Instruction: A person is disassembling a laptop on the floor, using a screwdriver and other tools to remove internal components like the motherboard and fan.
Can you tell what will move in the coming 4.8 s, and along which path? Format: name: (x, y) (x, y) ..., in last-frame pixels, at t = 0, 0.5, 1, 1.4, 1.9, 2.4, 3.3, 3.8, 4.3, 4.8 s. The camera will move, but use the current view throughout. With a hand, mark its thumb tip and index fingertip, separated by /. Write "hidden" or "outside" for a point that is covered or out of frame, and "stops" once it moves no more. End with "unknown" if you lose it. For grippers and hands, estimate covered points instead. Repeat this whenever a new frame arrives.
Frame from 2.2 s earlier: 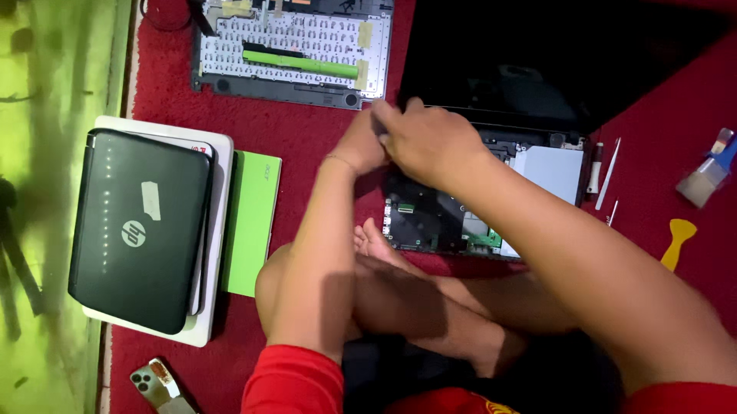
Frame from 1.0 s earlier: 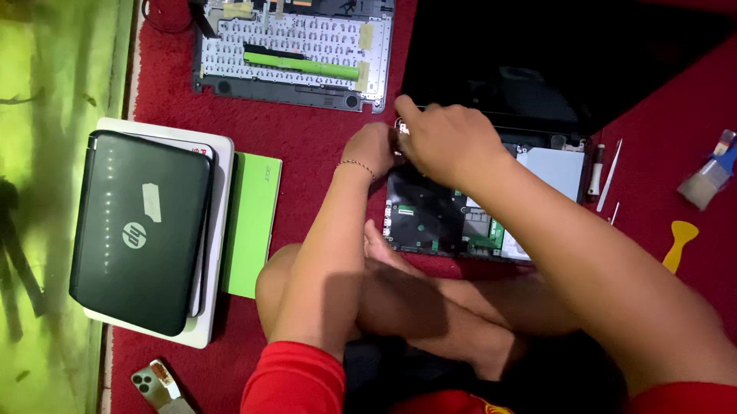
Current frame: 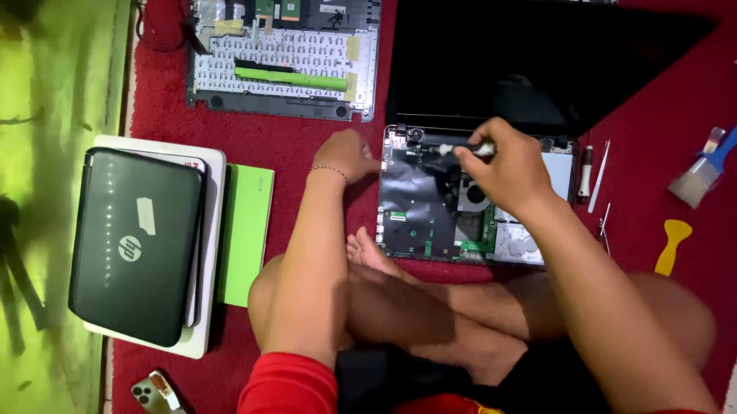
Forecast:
silver precision screwdriver: (461, 149) (428, 138) (428, 137) hidden hidden hidden hidden hidden hidden (402, 132)
left hand: (380, 172)/(371, 173) (360, 186)/(351, 174) (358, 184)/(349, 173) (390, 161)/(393, 140) (407, 154)/(392, 131) (421, 146)/(411, 120) (383, 156)/(387, 140) (387, 155)/(383, 140) (383, 153)/(383, 136) (392, 152)/(401, 143)
right hand: (466, 152)/(474, 143) (431, 135)/(439, 131) (429, 137)/(436, 131) (416, 136)/(423, 129) (394, 134)/(396, 120) (404, 125)/(397, 119) (406, 132)/(394, 114) (410, 123)/(395, 103) (412, 125)/(401, 107) (420, 121)/(415, 105)

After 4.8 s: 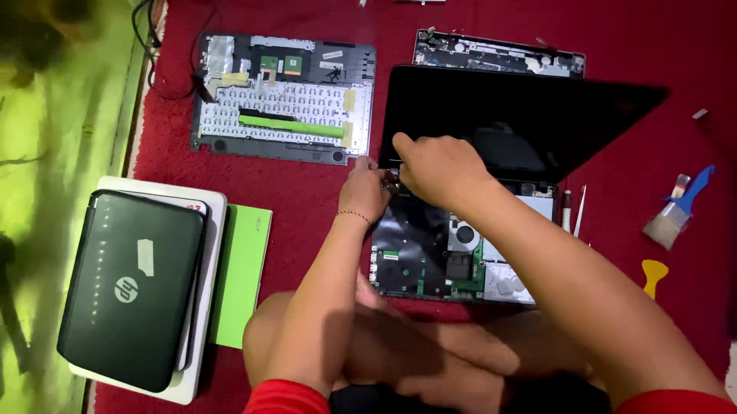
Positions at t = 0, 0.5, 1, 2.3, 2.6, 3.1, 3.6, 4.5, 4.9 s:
silver precision screwdriver: (394, 176) (406, 173) (417, 171) (415, 172) (409, 174) hidden hidden hidden hidden
left hand: (384, 192)/(393, 183) (388, 188)/(392, 180) (394, 188)/(387, 183) (354, 192)/(349, 194) (350, 198)/(349, 197) (380, 198)/(378, 191) (381, 193)/(383, 187) (371, 189)/(375, 177) (380, 194)/(372, 183)
right hand: (410, 167)/(405, 151) (417, 166)/(415, 149) (423, 169)/(424, 150) (410, 174)/(414, 168) (411, 178)/(408, 169) (413, 183)/(408, 186) (388, 191)/(372, 177) (391, 174)/(384, 173) (390, 177)/(379, 148)

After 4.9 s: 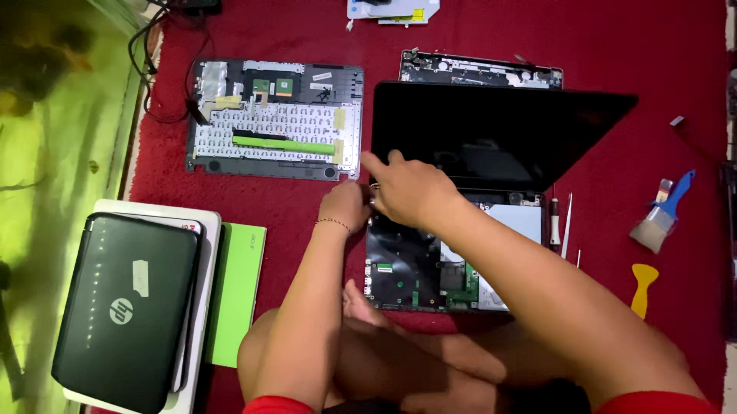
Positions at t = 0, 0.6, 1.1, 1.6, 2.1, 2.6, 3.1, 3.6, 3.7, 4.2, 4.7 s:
silver precision screwdriver: hidden hidden hidden (392, 188) (400, 184) (402, 183) (437, 187) (549, 243) (562, 238) (603, 224) (600, 223)
left hand: (372, 209)/(364, 198) (364, 204)/(355, 197) (368, 201)/(376, 199) (376, 202)/(380, 200) (380, 204)/(381, 201) (380, 204)/(380, 205) (348, 204)/(346, 208) (343, 228)/(338, 227) (350, 232)/(337, 224) (351, 231)/(333, 213) (352, 236)/(333, 225)
right hand: (380, 192)/(368, 164) (385, 187)/(379, 174) (394, 189)/(383, 172) (398, 188)/(398, 177) (402, 184)/(405, 176) (400, 185)/(402, 177) (435, 193)/(441, 183) (569, 247)/(568, 248) (593, 252)/(595, 253) (606, 248)/(612, 235) (596, 243)/(598, 234)

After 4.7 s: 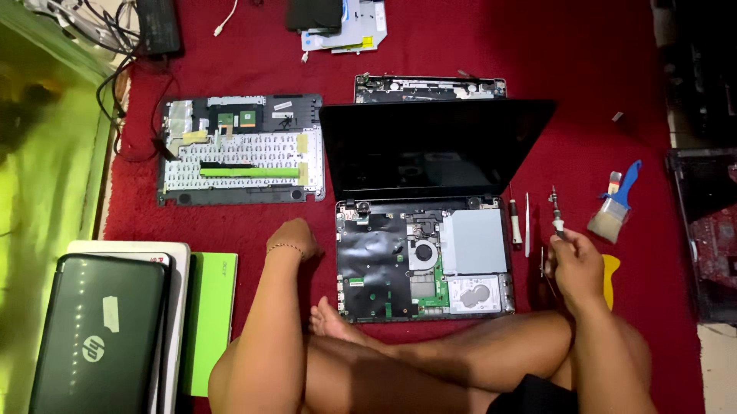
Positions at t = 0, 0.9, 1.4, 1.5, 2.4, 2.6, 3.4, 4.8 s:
silver precision screwdriver: (557, 219) (556, 222) (575, 226) (575, 227) (574, 226) (573, 226) (424, 235) (408, 237)
left hand: (323, 253)/(306, 244) (313, 240)/(306, 243) (315, 240)/(313, 248) (318, 244)/(317, 248) (315, 240)/(314, 246) (325, 243)/(317, 250) (399, 252)/(397, 241) (390, 248)/(398, 245)
right hand: (555, 238)/(558, 229) (551, 239)/(559, 234) (562, 239)/(566, 236) (561, 240)/(567, 236) (558, 236)/(562, 237) (559, 237)/(563, 238) (419, 244)/(421, 231) (410, 243)/(410, 238)

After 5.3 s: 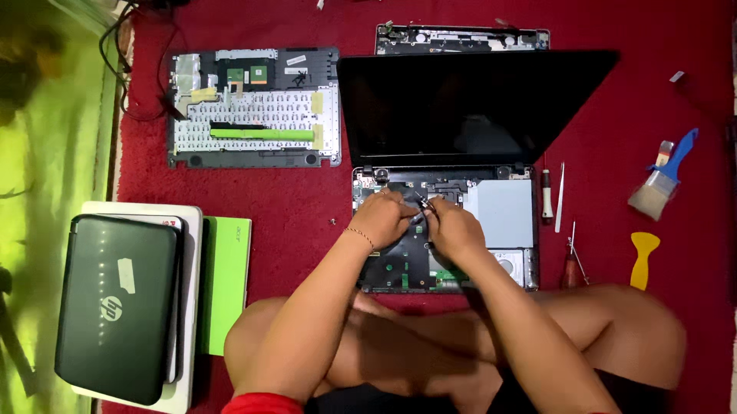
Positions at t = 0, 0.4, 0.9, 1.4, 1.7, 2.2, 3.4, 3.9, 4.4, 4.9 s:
silver precision screwdriver: (426, 206) (443, 205) (465, 254) (444, 220) (446, 220) (441, 217) (475, 180) (533, 209) (557, 210) (565, 213)
left hand: (407, 220)/(415, 214) (412, 226)/(414, 214) (410, 251)/(406, 234) (425, 272)/(423, 269) (416, 266)/(426, 265) (418, 271)/(426, 270) (409, 225)/(414, 191) (424, 232)/(424, 205) (451, 259)/(458, 229) (452, 251)/(458, 226)
right hand: (428, 215)/(429, 208) (434, 209)/(437, 204) (458, 262)/(463, 254) (439, 247)/(444, 213) (440, 247)/(439, 219) (436, 249)/(437, 215) (456, 191)/(471, 188) (513, 218)/(527, 221) (529, 217)/(545, 224) (529, 216)/(548, 225)

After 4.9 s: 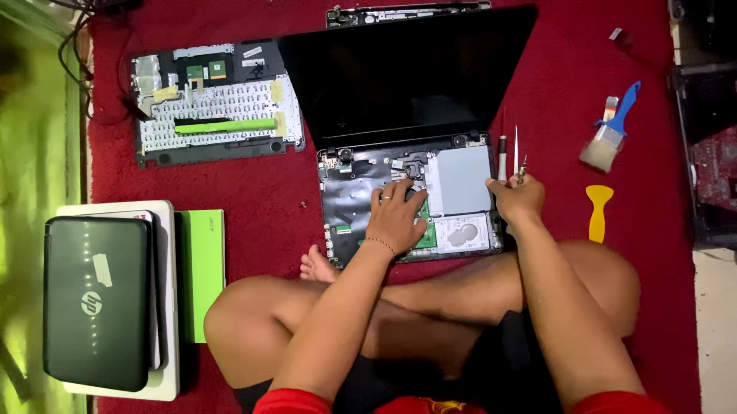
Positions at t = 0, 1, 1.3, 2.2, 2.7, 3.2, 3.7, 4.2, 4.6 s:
silver precision screwdriver: (522, 174) (539, 172) (510, 169) (511, 163) (513, 190) stops
white and black handled screwdriver: (502, 161) (502, 161) (512, 152) (534, 128) stops
left hand: (420, 222)/(423, 197) (387, 196)/(390, 186) (354, 217)/(346, 195) (334, 207)/(331, 193) (321, 194)/(318, 173) (320, 190)/(321, 172) (316, 158)/(305, 135) (320, 139)/(318, 132) (319, 136)/(317, 127)
right hand: (492, 183)/(510, 189) (521, 179)/(527, 188) (508, 175)/(510, 177) (511, 172)/(519, 164) (389, 191)/(396, 181) (393, 178)/(398, 171) (378, 168)/(382, 160) stops

